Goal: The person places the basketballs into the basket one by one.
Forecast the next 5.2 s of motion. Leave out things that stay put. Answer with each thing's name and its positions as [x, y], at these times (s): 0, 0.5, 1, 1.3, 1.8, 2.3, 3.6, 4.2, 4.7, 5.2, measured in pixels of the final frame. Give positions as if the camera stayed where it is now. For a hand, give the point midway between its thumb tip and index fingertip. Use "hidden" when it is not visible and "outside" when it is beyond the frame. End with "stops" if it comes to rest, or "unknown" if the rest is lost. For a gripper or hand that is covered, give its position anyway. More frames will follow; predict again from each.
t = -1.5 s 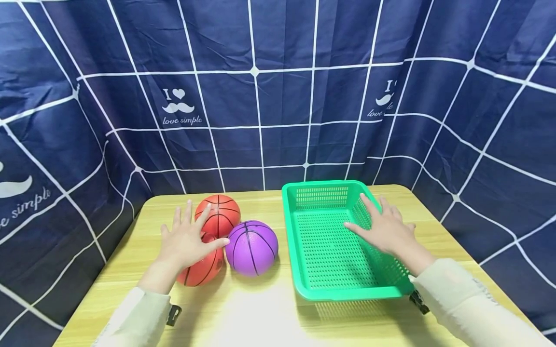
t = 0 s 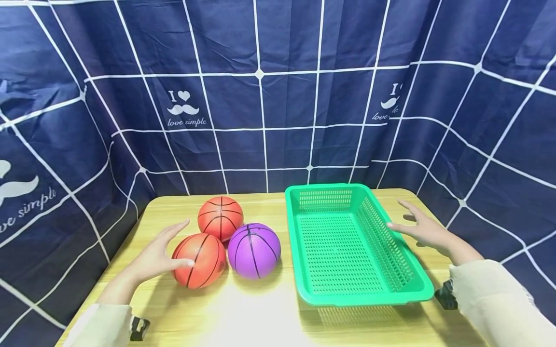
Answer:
orange mini basketball: [199, 260] [199, 260] [199, 260] [199, 259] [197, 259] [194, 246] [276, 195] [323, 193] [349, 197] [349, 201]
left hand: [198, 244] [196, 250] [200, 252] [200, 252] [197, 253] [190, 240] [276, 185] [325, 182] [351, 188] [353, 193]
right hand: [405, 213] [409, 222] [407, 228] stops

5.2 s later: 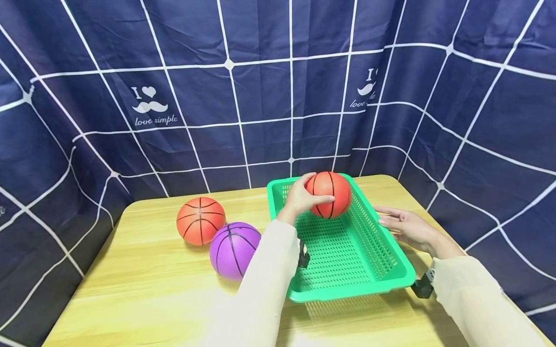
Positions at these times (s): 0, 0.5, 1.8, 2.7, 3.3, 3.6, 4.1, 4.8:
orange mini basketball: [328, 195] [323, 198] [313, 202] stops
left hand: [334, 185] [333, 189] [327, 187] [309, 172] [281, 193] [262, 207] [243, 232] [241, 247]

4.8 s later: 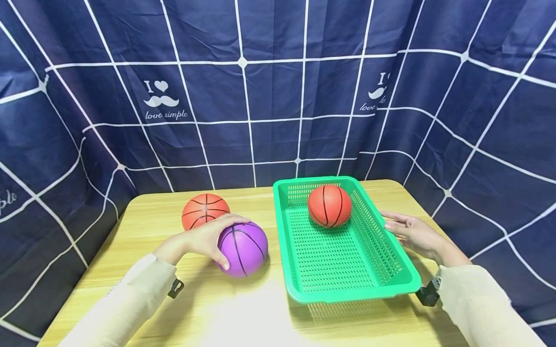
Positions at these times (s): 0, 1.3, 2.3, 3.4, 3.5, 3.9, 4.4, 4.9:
purple mini basketball: [242, 249] [243, 223] [302, 202] [355, 230] [357, 233] [360, 247] [359, 255] [358, 257]
left hand: [247, 246] [244, 215] [303, 192] [363, 218] [364, 221] [369, 233] [369, 242] [366, 243]

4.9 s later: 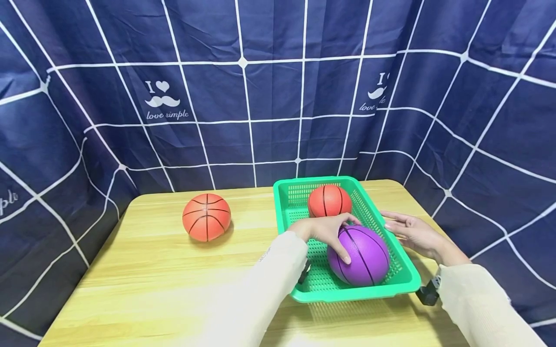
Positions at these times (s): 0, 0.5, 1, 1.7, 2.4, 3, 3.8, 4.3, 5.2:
orange mini basketball: [207, 218] [207, 218] [207, 218] [207, 218] [207, 218] [207, 218] [205, 217] [204, 218] [213, 194]
left hand: [366, 243] [368, 226] [358, 207] [301, 183] [248, 178] [210, 189] [205, 211] [203, 211] [212, 187]

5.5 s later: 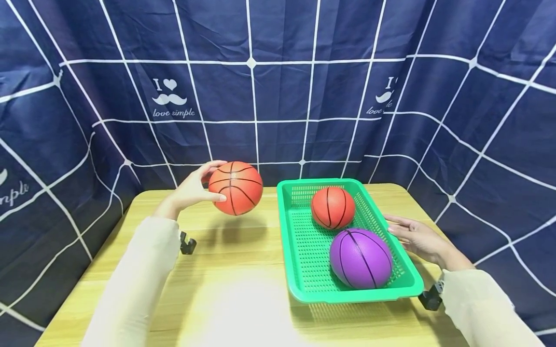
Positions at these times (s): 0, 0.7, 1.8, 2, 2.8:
orange mini basketball: [235, 188] [289, 193] [317, 217] [318, 220] [316, 223]
left hand: [233, 180] [287, 183] [318, 209] [321, 212] [318, 214]

